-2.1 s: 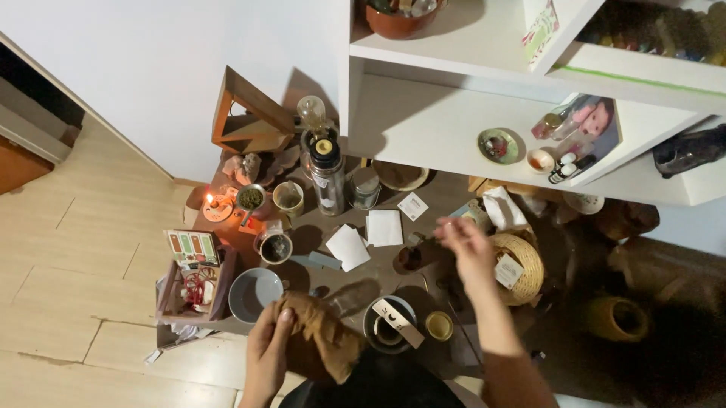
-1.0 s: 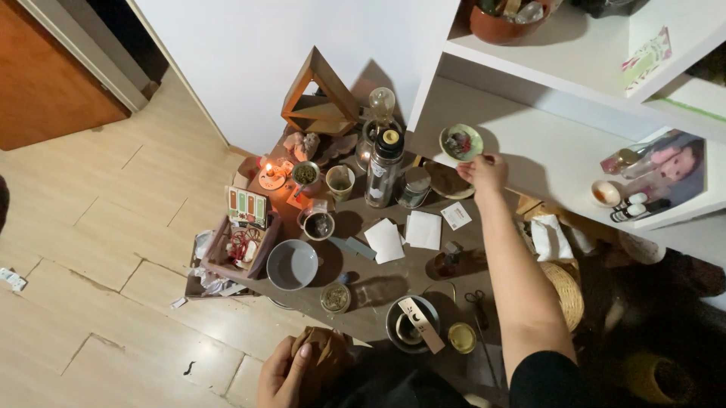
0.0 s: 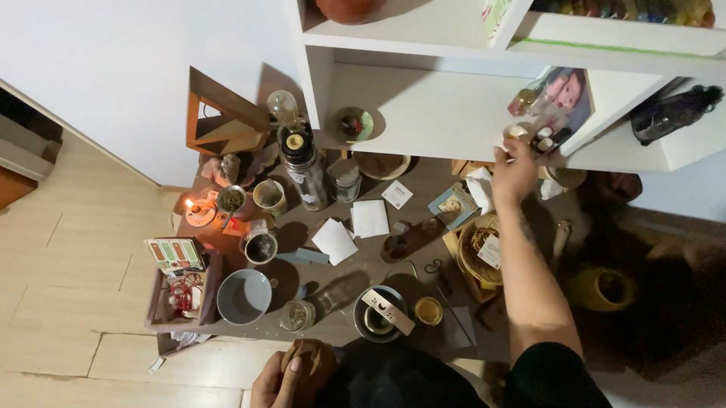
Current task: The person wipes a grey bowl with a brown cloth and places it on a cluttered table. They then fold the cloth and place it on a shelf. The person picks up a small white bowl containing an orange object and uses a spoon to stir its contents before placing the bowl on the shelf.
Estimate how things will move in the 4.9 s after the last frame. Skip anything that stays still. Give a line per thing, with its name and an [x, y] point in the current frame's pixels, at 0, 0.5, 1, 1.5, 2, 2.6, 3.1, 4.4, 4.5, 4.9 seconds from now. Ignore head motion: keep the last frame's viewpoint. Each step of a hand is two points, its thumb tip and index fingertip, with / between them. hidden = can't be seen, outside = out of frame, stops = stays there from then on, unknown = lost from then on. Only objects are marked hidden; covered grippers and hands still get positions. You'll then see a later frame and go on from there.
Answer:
brown cloth: [311, 367] [317, 367] [326, 352] [372, 331] [500, 136] [488, 107] [429, 114] [489, 104] [487, 95] [486, 113]
small white bowl: [516, 136] [515, 134] [390, 281] [340, 335] [308, 331] [310, 341] [319, 338] [336, 314] [333, 315] [327, 318]
left hand: [298, 358]/[301, 375] [304, 360]/[293, 387] [309, 335]/[334, 323] [323, 315]/[348, 306] [295, 311]/[331, 316] [321, 342]/[328, 344] [310, 346]/[339, 345] [328, 319]/[333, 305] unknown
right hand: [494, 150]/[501, 143] [512, 147]/[515, 142] [411, 290]/[409, 284] [359, 365]/[350, 320] [479, 153]/[495, 128] [473, 112]/[474, 109] [465, 100]/[467, 102] [485, 117]/[478, 109] [486, 108]/[476, 99] [477, 89]/[479, 86]

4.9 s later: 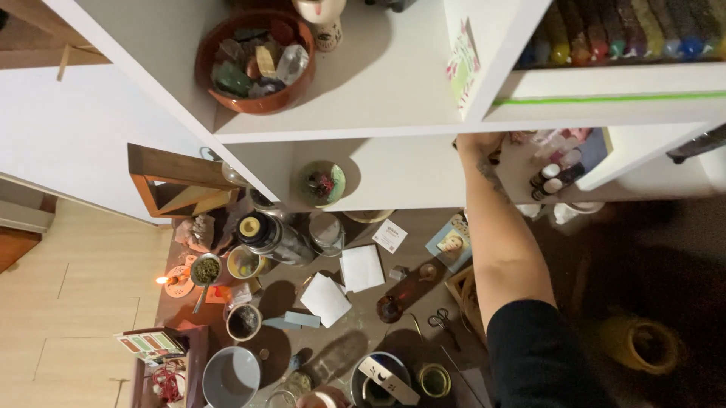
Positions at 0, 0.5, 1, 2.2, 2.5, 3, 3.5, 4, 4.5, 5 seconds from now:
brown cloth: [481, 145] [408, 160] [489, 149] [512, 227] [495, 349] [428, 281] [423, 278] stops
thin bent metal rod: [469, 381] [469, 381] [469, 381] [469, 381] [469, 381] [469, 381] [466, 367] [450, 375] outside outside
right hand: [469, 112]/[471, 108] [380, 137]/[374, 120] [488, 176]/[485, 154] [517, 268]/[504, 246] [493, 344]/[495, 352] [437, 322]/[448, 308] [473, 383]/[483, 378] [473, 402]/[462, 387] outside outside

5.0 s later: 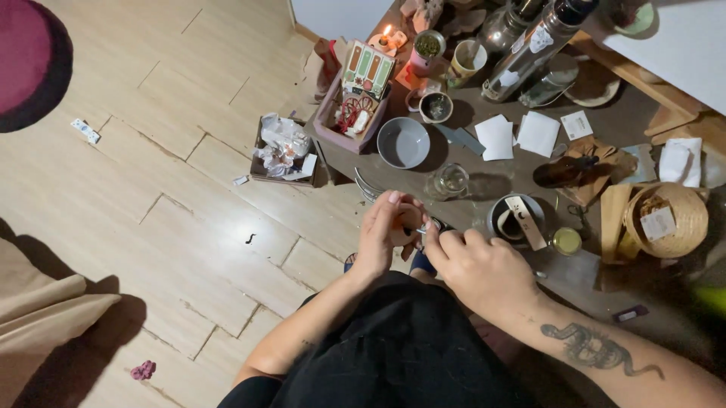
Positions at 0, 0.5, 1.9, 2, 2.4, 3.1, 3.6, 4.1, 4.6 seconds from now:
small white bowl: [404, 223] [383, 217] [388, 216] [387, 216] [391, 216] [391, 214] [385, 207] [377, 196] [385, 208]
thin bent metal rod: [476, 252] [455, 244] [466, 237] [466, 244] [451, 262] [464, 244] [440, 257] [447, 251] [455, 245]
left hand: [393, 193]/[416, 202] [375, 183]/[399, 198] [373, 186]/[397, 187] [375, 185]/[403, 193] [372, 184]/[402, 191] [373, 181]/[403, 188] [364, 178]/[392, 181] [356, 178]/[378, 166] [370, 181]/[397, 186]
right hand: [457, 248]/[434, 231] [437, 247]/[414, 230] [440, 228]/[423, 224] [437, 235]/[421, 232] [420, 239]/[411, 230] [431, 236]/[416, 231] [409, 231]/[402, 225] [413, 225]/[401, 215] [421, 239]/[401, 226]

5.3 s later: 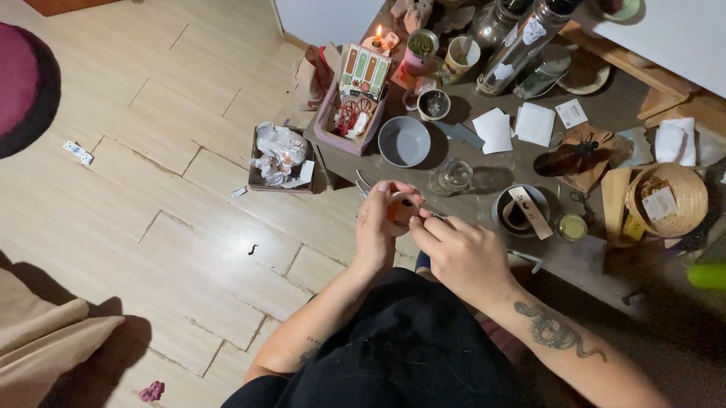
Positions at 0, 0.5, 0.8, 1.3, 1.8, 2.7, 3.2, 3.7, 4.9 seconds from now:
thin bent metal rod: [472, 240] [462, 246] [460, 232] [472, 233] [462, 246] [481, 233] [476, 266] [469, 258] [470, 248]
left hand: [380, 184]/[407, 188] [378, 186]/[407, 186] [373, 179]/[402, 179] [382, 180]/[410, 183] [378, 182]/[404, 183] [395, 192]/[427, 192] [405, 195]/[416, 195] [393, 188]/[407, 190] [391, 186]/[405, 190]
right hand: [439, 233]/[416, 223] [426, 233]/[410, 222] [431, 216]/[415, 210] [437, 219]/[424, 219] [420, 228]/[410, 228] [451, 228]/[441, 225] [438, 250]/[426, 238] [431, 239]/[420, 232] [433, 235]/[422, 227]

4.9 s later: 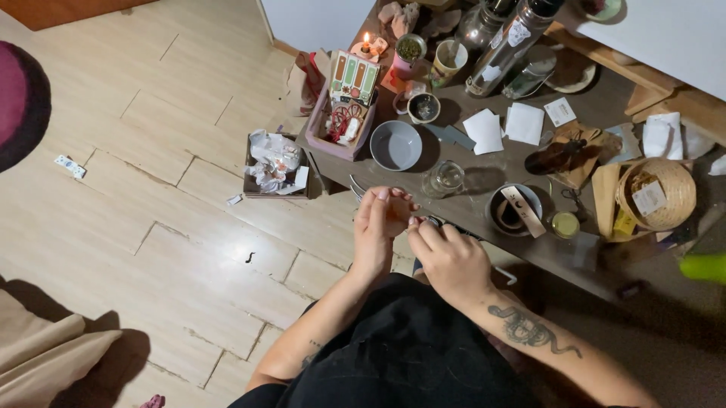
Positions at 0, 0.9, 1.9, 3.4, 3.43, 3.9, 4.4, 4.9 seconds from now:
small white bowl: [396, 213] [389, 216] [389, 213] [394, 219] [395, 216] [390, 211] [379, 222] [311, 213]
thin bent metal rod: [462, 250] [450, 266] [443, 258] [452, 264] [455, 260] [451, 233] [434, 227] [420, 224]
left hand: [381, 192]/[396, 195] [373, 191]/[390, 195] [365, 190]/[383, 186] [381, 193]/[396, 199] [383, 192]/[397, 199] [378, 182]/[395, 191] [373, 189]/[387, 196] [299, 191]/[313, 196]
right hand: [424, 239]/[413, 232] [416, 249]/[402, 242] [421, 237]/[402, 225] [425, 248]/[409, 238] [427, 244]/[411, 235] [404, 218]/[405, 214] [379, 214]/[392, 211] [364, 225]/[385, 230]

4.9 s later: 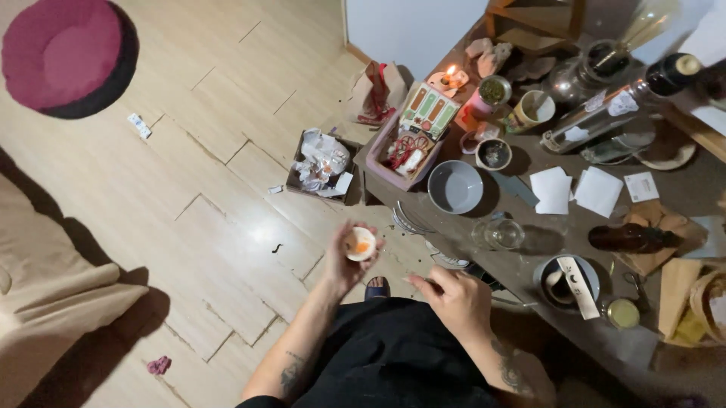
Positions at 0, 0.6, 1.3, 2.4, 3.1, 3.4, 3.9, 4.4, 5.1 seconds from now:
brown cloth: [657, 236] [657, 236] [657, 236] [693, 208] [677, 199] [578, 224] [661, 249] [696, 200] outside
small white bowl: [358, 244] [313, 151] [548, 292] [644, 214] [657, 195] [617, 199] [550, 204] [668, 188] [662, 203]
thin bent metal rod: [476, 295] [576, 382] [704, 306] [693, 278] [693, 278] [693, 278] [693, 278] [693, 278] hidden
left hand: [352, 219]/[364, 226] [325, 156]/[315, 143] [566, 277]/[558, 296] [632, 177]/[659, 192] [660, 170]/[664, 176] [538, 194]/[539, 181] [516, 177]/[550, 177] [650, 165]/[669, 168] [650, 165]/[679, 176]
right hand: [413, 276]/[434, 286] [576, 347]/[558, 345] [687, 346]/[681, 315] [720, 216]/outside [661, 226]/[662, 208] [570, 257]/[565, 242] [660, 240]/[660, 227] [693, 221]/[702, 194] outside

